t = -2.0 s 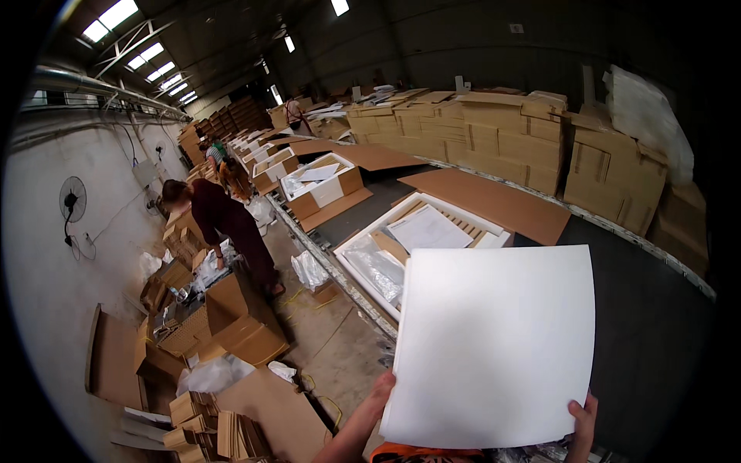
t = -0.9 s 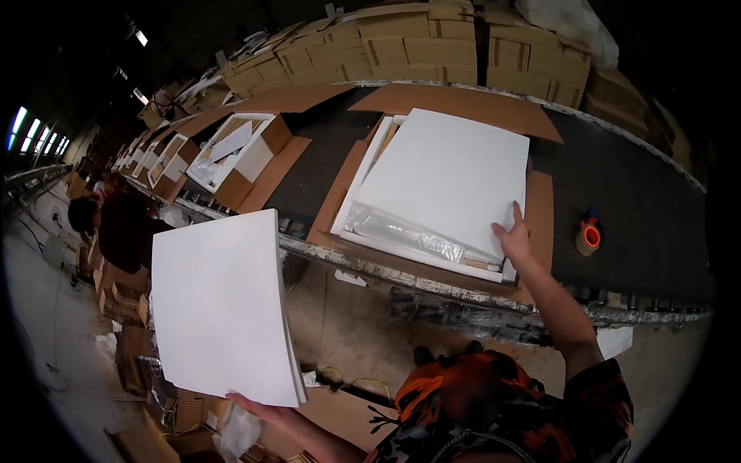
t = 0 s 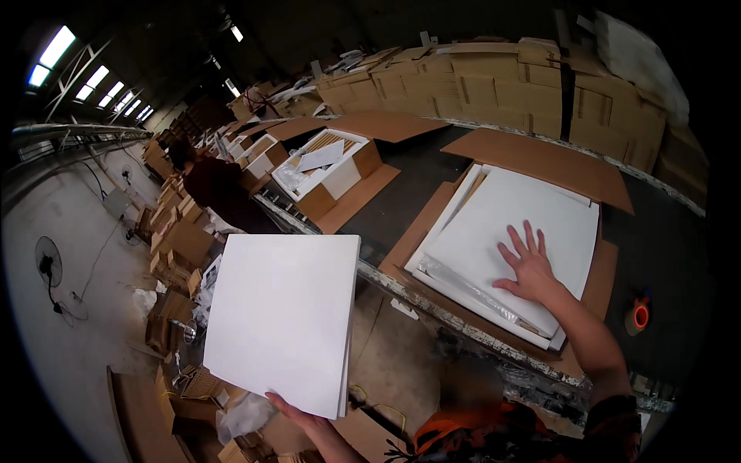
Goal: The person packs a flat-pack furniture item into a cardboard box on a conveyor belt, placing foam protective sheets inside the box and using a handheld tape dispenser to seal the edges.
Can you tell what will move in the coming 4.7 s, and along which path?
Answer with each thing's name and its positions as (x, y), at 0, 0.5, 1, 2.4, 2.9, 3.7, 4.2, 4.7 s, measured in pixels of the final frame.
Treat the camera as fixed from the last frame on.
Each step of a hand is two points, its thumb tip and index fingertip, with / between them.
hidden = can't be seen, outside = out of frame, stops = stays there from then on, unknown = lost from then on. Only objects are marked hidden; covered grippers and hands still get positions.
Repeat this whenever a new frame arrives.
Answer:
white foam sheet: (515, 241) (526, 247) (537, 243) (569, 266) stops
white foam sheet: (284, 318) (288, 321) (342, 288) (277, 152) (282, 161) stops
white foam sheet: hidden hidden hidden (237, 286) (231, 313) (394, 240) (350, 246) (298, 151)
left hand: (267, 393)/(275, 370) (275, 405)/(274, 382) (293, 374)/(311, 355) (230, 331)/(239, 327) (219, 330)/(229, 329) (318, 265)/(322, 257) (280, 271)/(288, 267) (270, 332)/(281, 332)
right hand: (496, 294)/(500, 246) (484, 299)/(487, 263) (494, 293)/(497, 258) (380, 166)/(386, 161) (341, 173)/(356, 174) (438, 295)/(438, 279) (365, 273)/(376, 259) (301, 154)/(311, 157)

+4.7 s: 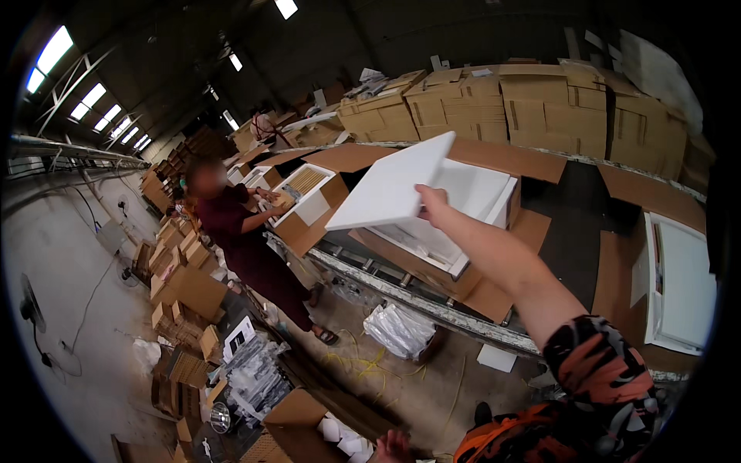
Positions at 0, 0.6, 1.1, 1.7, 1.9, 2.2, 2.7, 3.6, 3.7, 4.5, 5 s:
white foam sheet: (683, 284) (683, 284) (683, 284) (682, 297) (703, 255) (708, 253) hidden (670, 295) (682, 291) (689, 288) (689, 288)
white foam sheet: (394, 185) (463, 204) stops
sweeek cardboard box: (669, 284) (669, 284) (669, 284) (669, 284) (669, 284) (669, 284) (669, 284) (669, 284) (669, 284) (696, 283) (696, 283)
left hand: (379, 438)/(385, 430) (445, 371)/(448, 365) (648, 313)/(647, 300) (642, 327)/(643, 312) (659, 328)/(663, 307) (654, 341)/(657, 316) (679, 349)/(687, 329) (659, 351)/(645, 345) (669, 345)/(660, 323) (669, 362)/(667, 328) (674, 365)/(688, 334)
right hand: (416, 190)/(423, 195) (492, 401)/(486, 393) unknown

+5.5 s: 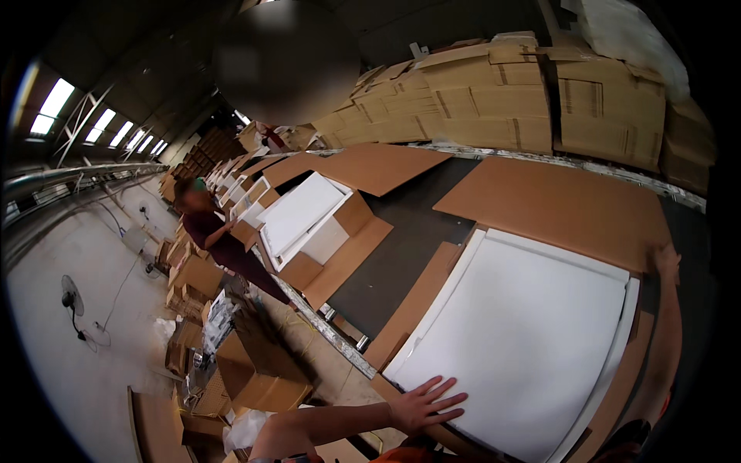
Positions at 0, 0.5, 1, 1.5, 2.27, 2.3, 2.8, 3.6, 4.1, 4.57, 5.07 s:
sweeek cardboard box: (523, 336) (525, 336) (534, 332) (522, 339) (557, 367) (558, 367) (563, 366) (568, 358) (577, 374) (580, 373) (574, 370)
left hand: (435, 425)/(464, 408) (433, 430)/(465, 411) (439, 430)/(468, 411) (452, 431)/(452, 429) (472, 446)/(527, 414) (472, 443)/(526, 412) (473, 434)/(528, 410) (629, 232)/(614, 221) (616, 295)/(622, 261) outside/(541, 444) outside/(549, 444)
right hand: (660, 250)/(675, 247) (683, 234)/(691, 233) (656, 367)/(670, 352) outside/(563, 461) outside/(539, 455) outside/(539, 455) (526, 452)/(553, 446) (541, 462)/(550, 462) outside unknown

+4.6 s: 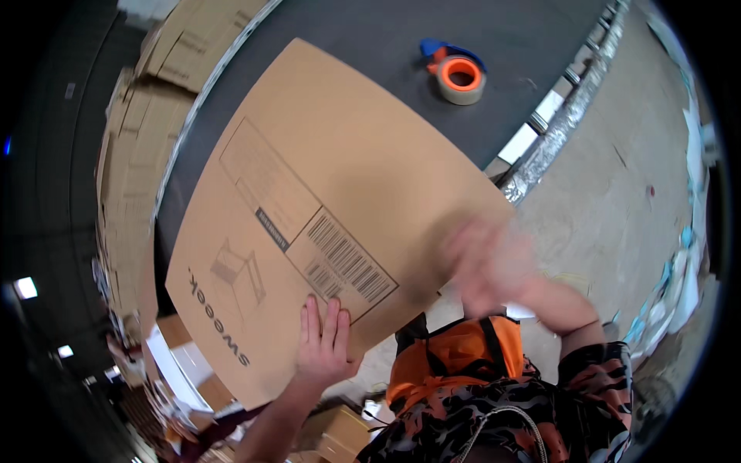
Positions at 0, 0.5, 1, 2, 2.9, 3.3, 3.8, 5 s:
sweeek cardboard box: (307, 231) (291, 245) (278, 248) (283, 243) (287, 242) (302, 245) (321, 238) (293, 248)
orange and blue tape dispenser: (457, 75) (439, 73) (445, 101) (458, 206) (511, 300) (406, 182) (381, 155) (440, 118)
left hand: (361, 345)/(341, 310) (367, 345)/(352, 299) (407, 300)/(394, 250) (413, 280)/(407, 228) (422, 274)/(409, 225) (407, 292)/(401, 242) (410, 290)/(405, 236) (343, 339)/(335, 332)
right hand: (451, 264)/(455, 252) (459, 66)/(466, 57) unknown

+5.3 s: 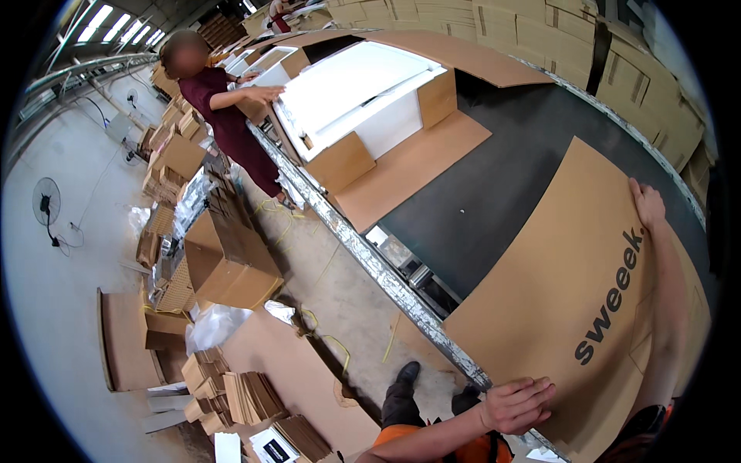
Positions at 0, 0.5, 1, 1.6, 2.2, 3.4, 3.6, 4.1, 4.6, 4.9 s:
sweeek cardboard box: (596, 313) (599, 324) (597, 325) (617, 330) (628, 349) (632, 341) (625, 338) (641, 342) (631, 360) (634, 354)
orange and blue tape dispenser: hidden hidden hidden hidden hidden hidden hidden hidden outside (571, 462)
left hand: (543, 403)/(544, 394) (543, 424)/(545, 418) (545, 420)/(540, 424) (542, 429)/(537, 428) (537, 437)/(600, 405) (544, 426)/(600, 403) (551, 433)/(606, 407) (560, 445)/(613, 422) (556, 436)/(611, 409) (560, 434)/(615, 404)
right hand: (632, 181)/(640, 189) (644, 193)/(649, 203) (646, 194)/(651, 206) (554, 462)/(582, 439) (555, 435)/(586, 415) unknown

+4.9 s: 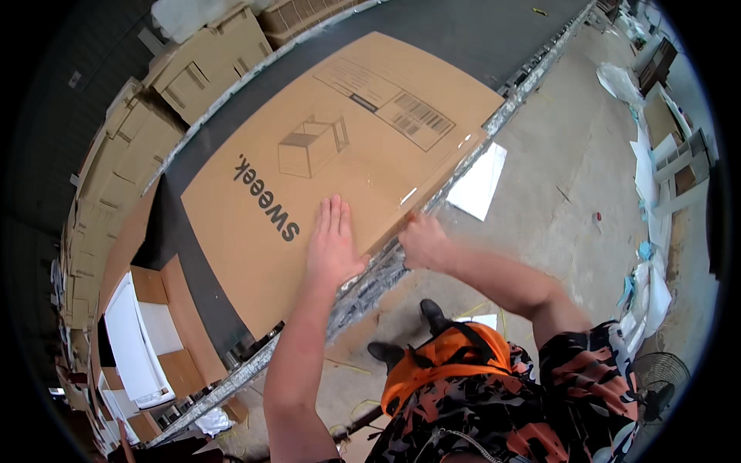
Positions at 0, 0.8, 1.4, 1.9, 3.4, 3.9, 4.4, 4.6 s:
sweeek cardboard box: (330, 168) (350, 151) (359, 149) (350, 155) stops
orange and blue tape dispenser: (415, 226) (264, 202) (374, 267) (409, 288) (422, 195) (417, 199) (510, 116) (510, 115)
left hand: (367, 255)/(341, 201) (333, 282)/(293, 253) (342, 273)/(304, 246) (362, 265)/(313, 225) (325, 281)/(319, 284) (351, 243)/(326, 235) (344, 251)/(320, 242) (344, 249)/(315, 243)
right hand: (416, 261)/(416, 243) (278, 214)/(280, 203) (379, 301)/(382, 286) (411, 311)/(407, 282) (458, 193)/(425, 201) (452, 214)/(429, 209) (532, 138)/(518, 138) (530, 128)/(515, 127)

